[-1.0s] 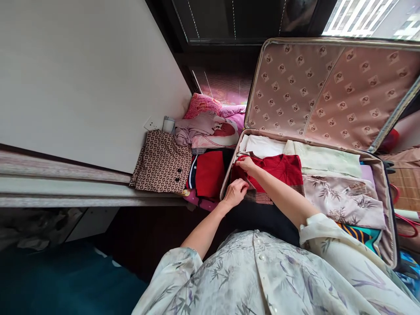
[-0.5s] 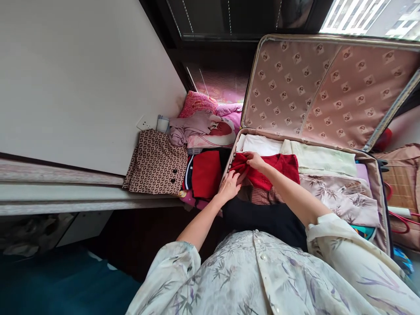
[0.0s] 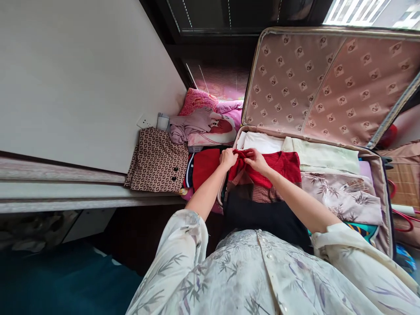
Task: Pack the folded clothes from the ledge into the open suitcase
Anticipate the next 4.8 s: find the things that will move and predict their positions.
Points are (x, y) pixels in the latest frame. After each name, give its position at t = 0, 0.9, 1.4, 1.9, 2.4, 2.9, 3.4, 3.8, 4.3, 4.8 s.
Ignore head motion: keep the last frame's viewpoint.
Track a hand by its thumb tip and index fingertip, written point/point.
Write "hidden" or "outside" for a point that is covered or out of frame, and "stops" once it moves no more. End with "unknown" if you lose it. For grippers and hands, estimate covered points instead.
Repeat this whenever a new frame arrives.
left hand: (236, 154)/(235, 151) (239, 157)/(244, 146) (243, 155)/(243, 143) (237, 203)/(234, 188) (235, 208)/(241, 203) (233, 210)/(239, 193) (233, 211)/(239, 192) (235, 213)/(234, 201) (235, 205)/(237, 199) (232, 222)/(240, 210)
right hand: (244, 160)/(246, 153) (256, 185)/(256, 184) (295, 190)/(295, 184) (291, 211)/(295, 205) (294, 223)/(296, 218) (303, 226)/(294, 222) (296, 228)/(289, 229) (304, 219)/(305, 213) (301, 225)/(303, 227) (295, 236)/(290, 221)

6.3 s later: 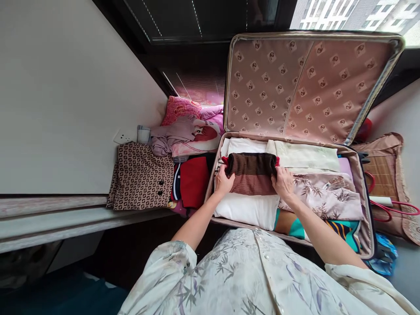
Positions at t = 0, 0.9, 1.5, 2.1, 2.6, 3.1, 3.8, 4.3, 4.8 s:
red, brown and black knit top: (252, 173) (256, 155) stops
red folded garment: (194, 181) (194, 181) (194, 181) (193, 180) (202, 191) (220, 214) (255, 204) (254, 199) (260, 209)
left hand: (232, 174)/(229, 168) (244, 156)/(242, 145) (209, 169)/(211, 163) (204, 190)/(196, 182) unknown
right hand: (273, 175)/(272, 170) (266, 163)/(269, 152) (267, 162)/(272, 153) (250, 186)/(255, 174) (221, 205)/(227, 190) (244, 218)/(240, 201) (276, 217)/(279, 199) (267, 212)/(266, 198) (271, 217)/(274, 204)

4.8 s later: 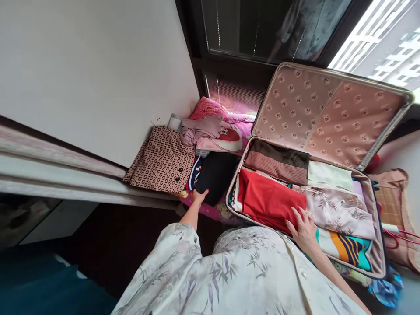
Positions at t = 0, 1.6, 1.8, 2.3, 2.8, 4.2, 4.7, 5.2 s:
dark grey folded garment: (215, 176) (285, 164) (283, 160) (267, 176) (268, 177) (262, 177) stops
lilac garment: (200, 129) (200, 129) (200, 129) (200, 129) (200, 129) (206, 116) (293, 191) (332, 194)
left hand: (209, 190)/(200, 188) (271, 181)/(271, 169) (266, 188)/(267, 177) (259, 204)/(258, 182) (264, 212)/(263, 188) (198, 107)/(200, 101) (289, 133)/(279, 143) (327, 166)/(319, 159)
right hand: (288, 220)/(291, 209) (330, 153)/(305, 146) (309, 160)/(303, 148) (271, 188)/(274, 173) (258, 173)/(258, 162) (251, 169)/(254, 158) unknown

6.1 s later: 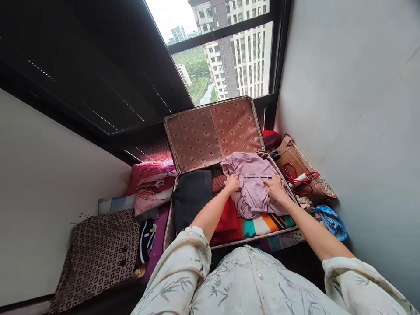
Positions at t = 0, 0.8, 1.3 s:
left hand: (243, 182)/(245, 177) (245, 193)/(242, 179) (251, 211)/(250, 197)
right hand: (266, 184)/(262, 179) (257, 188)/(258, 175) (260, 192)/(260, 181)

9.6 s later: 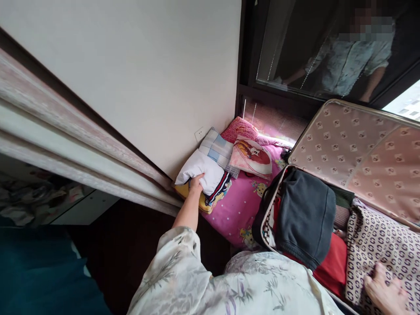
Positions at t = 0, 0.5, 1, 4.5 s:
white garment with striped trim: (203, 174) hidden hidden (369, 229)

